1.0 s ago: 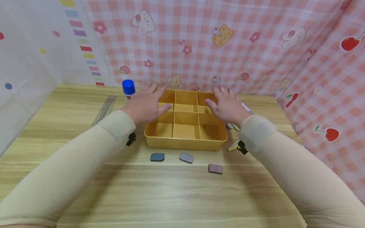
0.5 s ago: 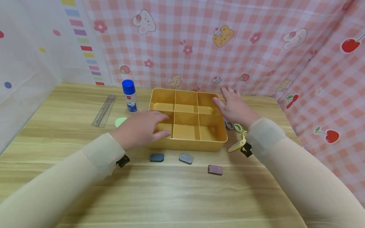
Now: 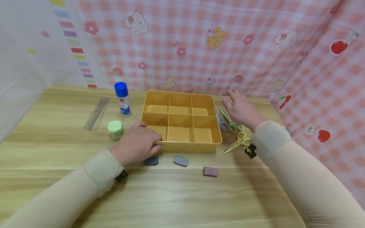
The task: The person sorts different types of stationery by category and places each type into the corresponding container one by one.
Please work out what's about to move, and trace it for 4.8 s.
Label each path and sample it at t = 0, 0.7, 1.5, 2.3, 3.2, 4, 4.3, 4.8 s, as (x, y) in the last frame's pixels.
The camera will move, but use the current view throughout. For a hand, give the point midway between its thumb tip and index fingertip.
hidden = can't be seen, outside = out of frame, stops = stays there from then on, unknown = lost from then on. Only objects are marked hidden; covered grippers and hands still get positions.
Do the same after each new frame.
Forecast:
clear plastic compass case: (238, 110) (238, 110) (237, 111) (237, 104) (219, 93) (207, 103) (206, 105) (205, 106)
right hand: (221, 96) (236, 109) (238, 114) (239, 109) (222, 99) (215, 105) (213, 107) (210, 107)

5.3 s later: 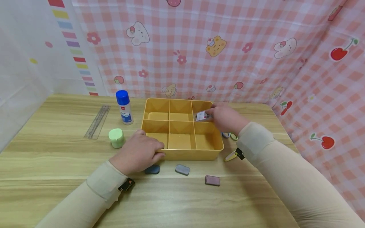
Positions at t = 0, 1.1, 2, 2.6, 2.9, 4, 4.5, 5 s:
right hand: (206, 116) (207, 112) (211, 108) (213, 108) (213, 108) (236, 112) (235, 126) (233, 131)

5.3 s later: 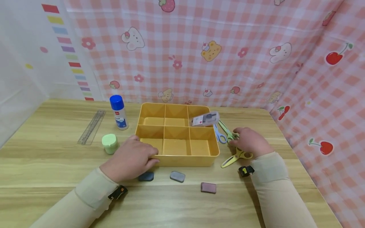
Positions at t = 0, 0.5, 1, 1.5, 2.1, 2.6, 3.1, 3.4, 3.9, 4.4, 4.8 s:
green scissors: (229, 134) (229, 133) (230, 134) (231, 135) (233, 135) (234, 135) (238, 130) (240, 125) (239, 117) (234, 117) (227, 121)
right hand: (228, 136) (228, 138) (229, 142) (230, 144) (232, 144) (232, 144) (234, 140) (236, 135) (235, 128) (231, 128) (225, 132)

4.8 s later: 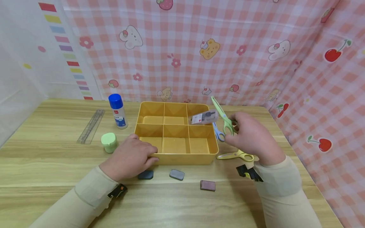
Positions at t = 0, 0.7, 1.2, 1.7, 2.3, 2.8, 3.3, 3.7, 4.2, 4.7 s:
green scissors: (226, 119) (215, 133) (215, 138) (215, 141) (212, 143) (210, 143) (210, 143) (211, 144) (208, 142) (208, 142)
right hand: (224, 130) (219, 142) (218, 145) (217, 147) (216, 148) (214, 148) (213, 146) (212, 145) (211, 138) (217, 135)

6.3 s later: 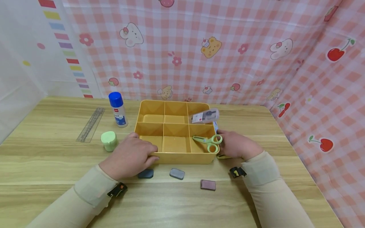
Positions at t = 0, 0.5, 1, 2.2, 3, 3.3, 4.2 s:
blue scissors: (217, 129) (218, 130) (219, 133) (219, 138) stops
right hand: (212, 139) (215, 142) (216, 145) (220, 149) stops

